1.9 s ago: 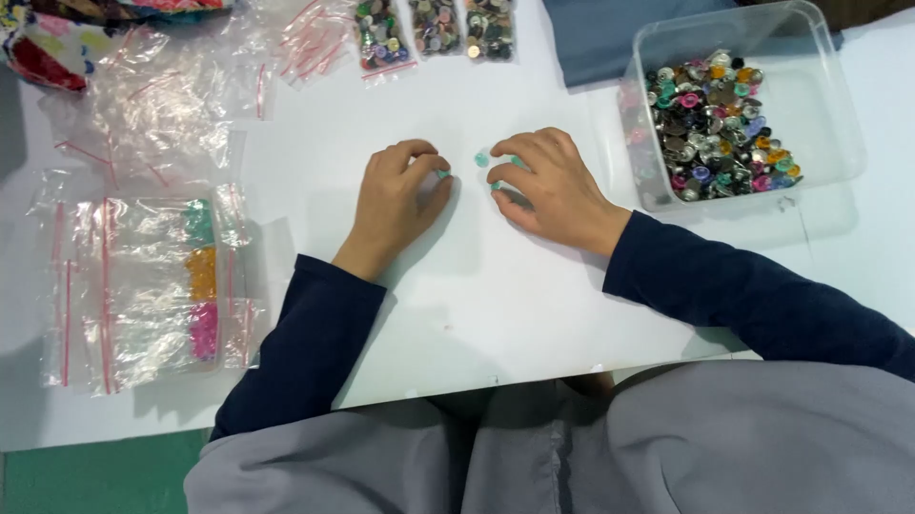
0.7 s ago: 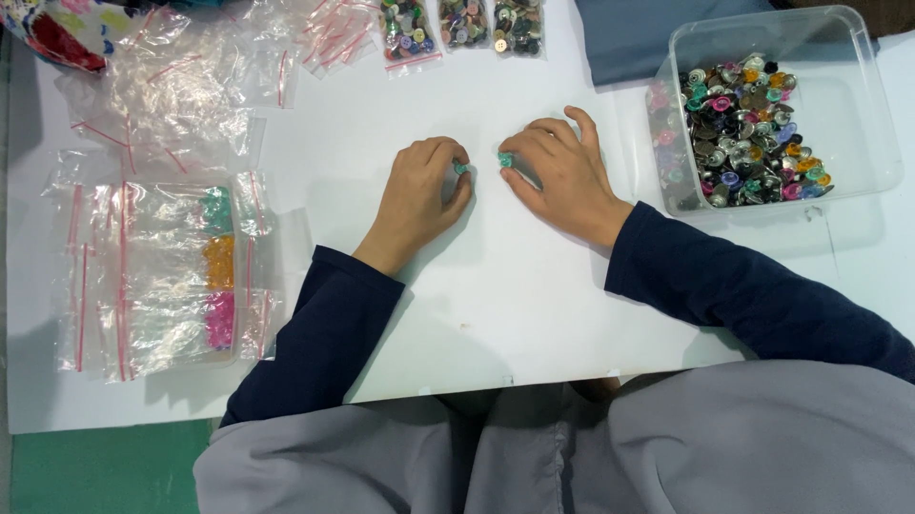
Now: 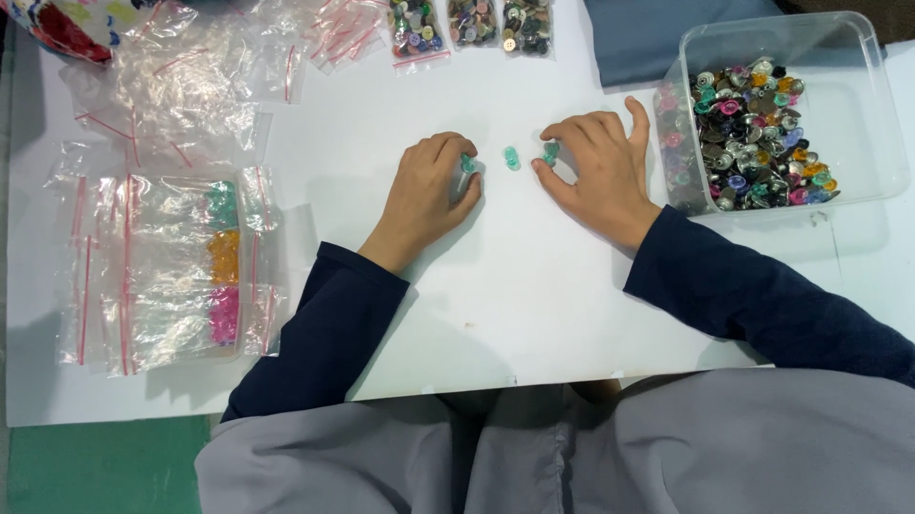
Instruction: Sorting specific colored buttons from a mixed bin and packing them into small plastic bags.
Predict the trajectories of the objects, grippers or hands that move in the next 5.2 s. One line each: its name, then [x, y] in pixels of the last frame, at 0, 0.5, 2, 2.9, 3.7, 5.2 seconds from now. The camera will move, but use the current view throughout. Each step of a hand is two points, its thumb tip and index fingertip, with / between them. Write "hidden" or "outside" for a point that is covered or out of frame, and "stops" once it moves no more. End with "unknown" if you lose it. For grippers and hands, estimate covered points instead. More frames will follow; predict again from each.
pair of teal buttons: [469, 164] [468, 163] [493, 155] stops
pair of teal buttons: [550, 151] [553, 153] [599, 144] stops
handful of mixed buttons: hidden hidden [761, 139] [811, 91] [813, 96] [828, 94]
left hand: [475, 176]/[473, 155] [476, 176]/[473, 154] [730, 214]/[734, 101] [783, 95]/[808, 56] [779, 103]/[794, 85] [806, 94]/[806, 96]
right hand: [535, 160]/[544, 140] [541, 159]/[547, 146] [739, 205]/[750, 114] [833, 121]/[807, 92] [842, 116]/[798, 80] [826, 107]/[801, 83]

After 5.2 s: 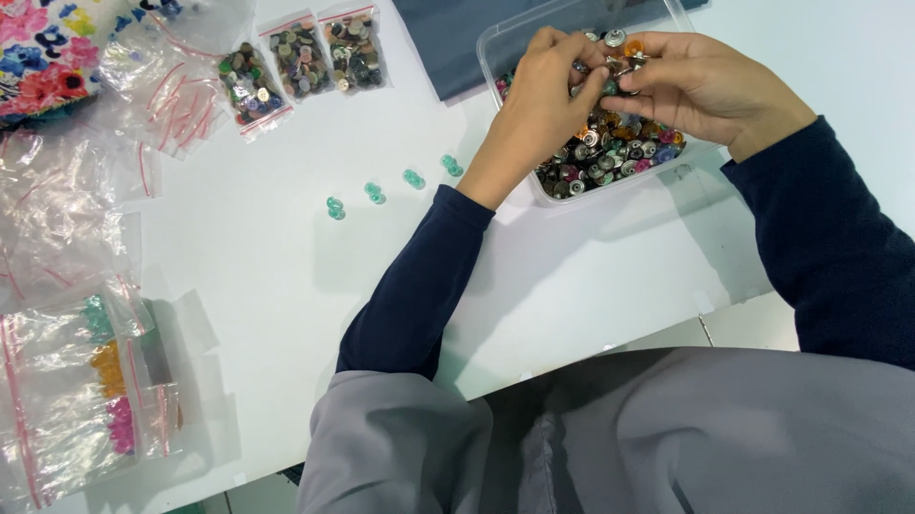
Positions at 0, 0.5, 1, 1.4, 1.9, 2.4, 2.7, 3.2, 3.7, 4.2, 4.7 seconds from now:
teal button: hidden hidden hidden hidden hidden hidden hidden [591, 48] [459, 169] [281, 228] [305, 229]
teal button: hidden hidden hidden hidden hidden hidden hidden [620, 62] [608, 61] [353, 210] [290, 233]
handful of mixed buttons: [618, 69] [620, 67] [600, 60] hidden hidden hidden hidden hidden hidden hidden hidden
left hand: [600, 73]/[602, 74] [611, 98]/[612, 81] [592, 69]/[579, 66] [587, 92]/[591, 68] [578, 86]/[589, 71] [577, 84]/[585, 70] [579, 91]/[587, 73] [596, 60]/[602, 28] [460, 170]/[459, 163] [285, 236]/[258, 204] [308, 242]/[274, 204]
right hand: [618, 83]/[593, 63] [614, 84]/[600, 58] [607, 73]/[572, 44] [652, 88]/[618, 64] [647, 112]/[628, 94] [633, 99]/[590, 66] [639, 104]/[630, 94] [622, 60]/[600, 52] [599, 67]/[602, 55] [373, 214]/[334, 182] [308, 233]/[274, 205]

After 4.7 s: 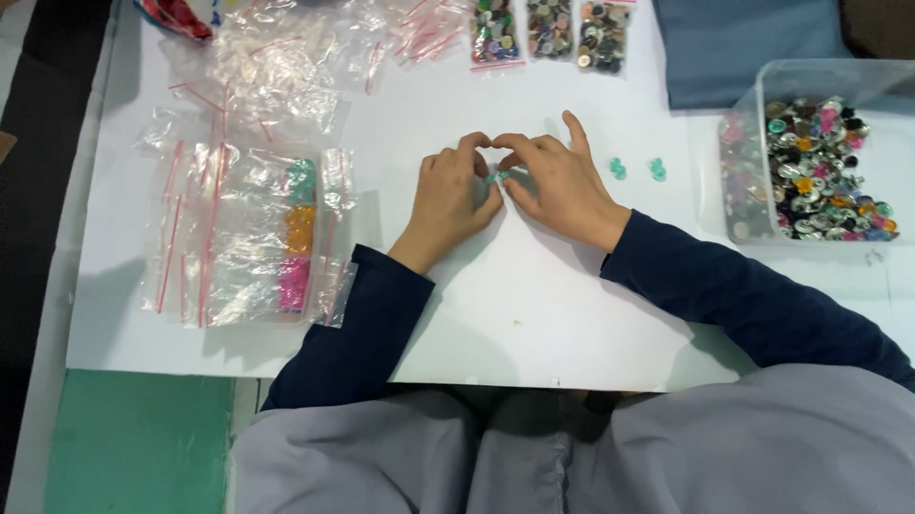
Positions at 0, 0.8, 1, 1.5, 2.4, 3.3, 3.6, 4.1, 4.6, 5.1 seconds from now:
small clear zip bag: hidden hidden hidden [441, 81] [499, 94] [522, 206] [519, 207] [512, 205] [514, 205] [455, 163]
bunch of empty zip bags: [429, 29] [429, 29] [426, 31] [408, 52] [407, 59] [435, 83] stops
left hand: [493, 190]/[487, 145] [429, 130]/[389, 90] [433, 129]/[388, 88] [432, 128]/[406, 82] [462, 122]/[465, 95] [535, 186]/[539, 180] [531, 182]/[537, 179] [537, 192]/[519, 183] [515, 157]/[548, 173] [414, 135]/[442, 110]
right hand: [511, 183]/[496, 145] [417, 103]/[409, 60] [419, 100]/[409, 60] [450, 121]/[440, 114] [534, 58]/[526, 59] [558, 191]/[550, 154] [547, 194]/[538, 165] [541, 197]/[544, 192] [547, 185]/[541, 179] [503, 200]/[479, 175]

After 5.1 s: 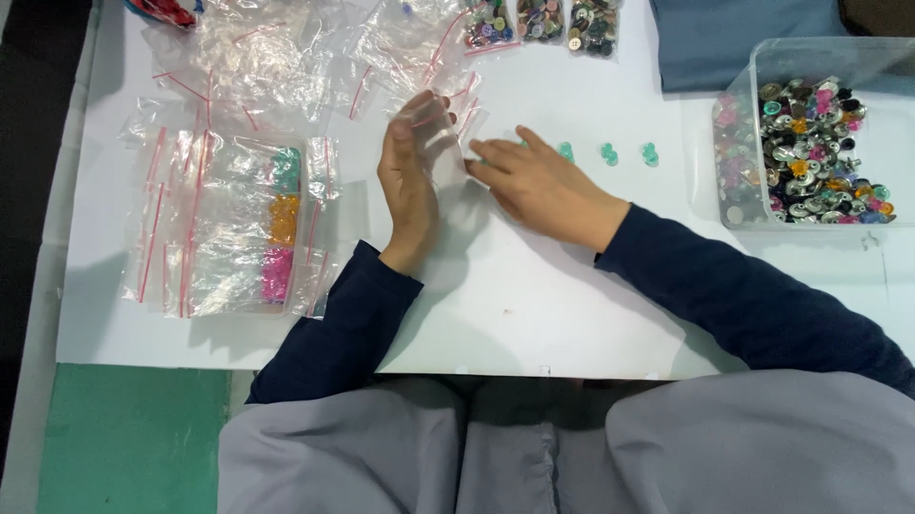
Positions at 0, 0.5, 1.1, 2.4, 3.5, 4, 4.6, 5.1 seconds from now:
pair of teal buttons: [526, 149] [526, 149] [526, 149] [520, 154] [484, 217] stops
pair of teal buttons: [566, 151] [566, 151] [566, 151] hidden hidden [556, 146] [515, 146] [483, 209]
teal button: hidden hidden hidden [476, 206] [487, 218] stops
small clear zip bag: [443, 154] [453, 167] [459, 167] [476, 172] [492, 184] stops
left hand: [400, 124]/[430, 99] [409, 120]/[444, 99] [423, 122]/[464, 116] [442, 121]/[492, 119] [478, 137]/[519, 144] [476, 131]/[522, 146] [485, 143]/[523, 160] [477, 136]/[522, 148]
right hand: [495, 192]/[470, 167] [498, 196]/[484, 188] [515, 214]/[508, 208] [533, 165]/[514, 149] [538, 123]/[515, 107] [565, 153]/[550, 141] [521, 149]/[504, 140] [580, 136]/[576, 99]

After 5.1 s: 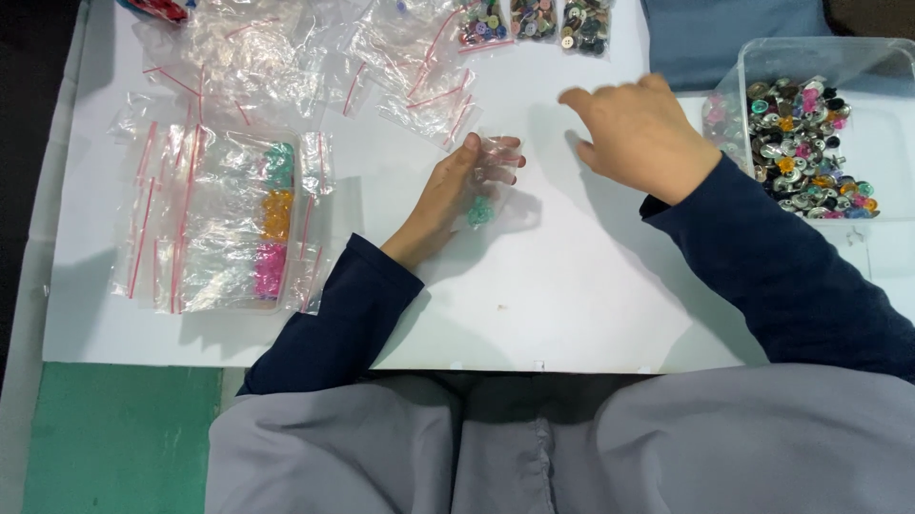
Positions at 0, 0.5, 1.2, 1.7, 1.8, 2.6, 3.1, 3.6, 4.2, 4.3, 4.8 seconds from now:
pair of teal buttons: [479, 213] [482, 215] [483, 212] [491, 216] [491, 215] [482, 178] [519, 146] [506, 158] [502, 165] [499, 165] [506, 154]
pair of teal buttons: [479, 208] [482, 211] [483, 207] [491, 212] [492, 212] [482, 175] [520, 143] [506, 156] [503, 162] [500, 162] [507, 151]
pair of teal buttons: hidden [553, 120] [485, 204] [493, 209] [493, 209] [484, 172] [521, 140] [507, 153] [503, 157] [501, 156] [510, 143]
pair of teal buttons: hidden hidden hidden [529, 126] [513, 142] [486, 174] [524, 143] [512, 157] [508, 164] [506, 164] [515, 153]
teal button: [476, 217] [479, 220] [480, 216] [488, 221] [488, 219] [479, 180] [517, 149] [506, 163] [503, 171] [501, 171] [503, 163]
teal button: [482, 216] [485, 218] [486, 214] [494, 219] [494, 218] [485, 180] [521, 149] [510, 163] [508, 171] [505, 171] [513, 162]
small clear zip bag: [488, 181] [490, 184] [492, 182] [500, 188] [499, 187] [477, 148] [536, 112] [500, 127] [493, 139] [489, 139] [501, 120]
left hand: [473, 134]/[517, 147] [478, 137]/[521, 151] [480, 138]/[521, 152] [486, 146]/[528, 149] [485, 146]/[524, 164] [420, 114]/[483, 94] [507, 162]/[507, 150] [509, 162]/[513, 161] [500, 172]/[486, 173] [498, 172]/[486, 174] [491, 155]/[487, 153]
right hand: [575, 135]/[570, 98] [552, 128]/[551, 117] [654, 141]/[638, 139] [524, 141]/[528, 117] [512, 154]/[505, 130] [494, 178]/[489, 166] [526, 147]/[520, 135] [512, 160]/[510, 155] [510, 171]/[507, 165] [510, 170]/[506, 167] [518, 150]/[515, 145]

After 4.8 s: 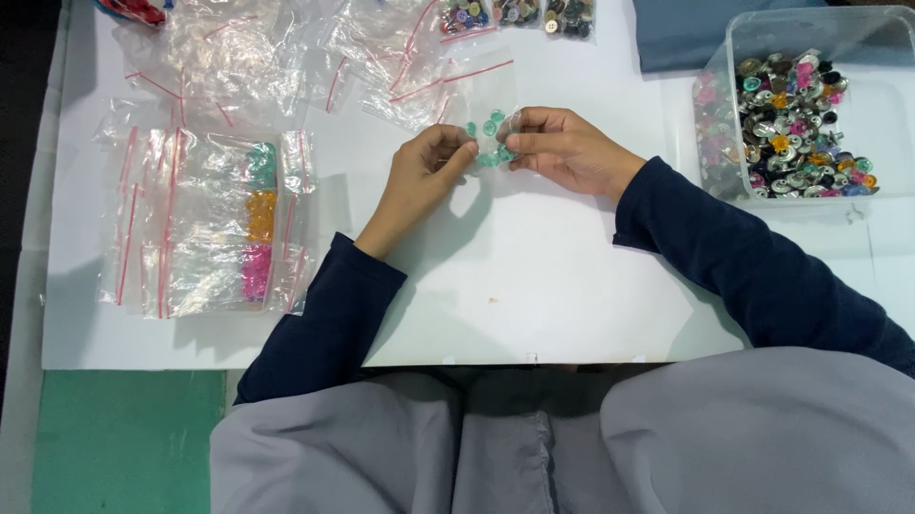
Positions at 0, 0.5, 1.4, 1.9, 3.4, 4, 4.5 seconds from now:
left hand: [475, 147]/[472, 145] [470, 145]/[466, 149] [481, 145]/[475, 142] [488, 150]/[479, 143] [476, 143]/[474, 135] [486, 157]/[478, 135] [499, 170]/[487, 139]
right hand: [501, 141]/[498, 136] [500, 146]/[497, 138] [498, 160]/[493, 143] [497, 157]/[489, 139] [511, 137]/[510, 142] [509, 141]/[509, 142] [506, 151]/[499, 142]

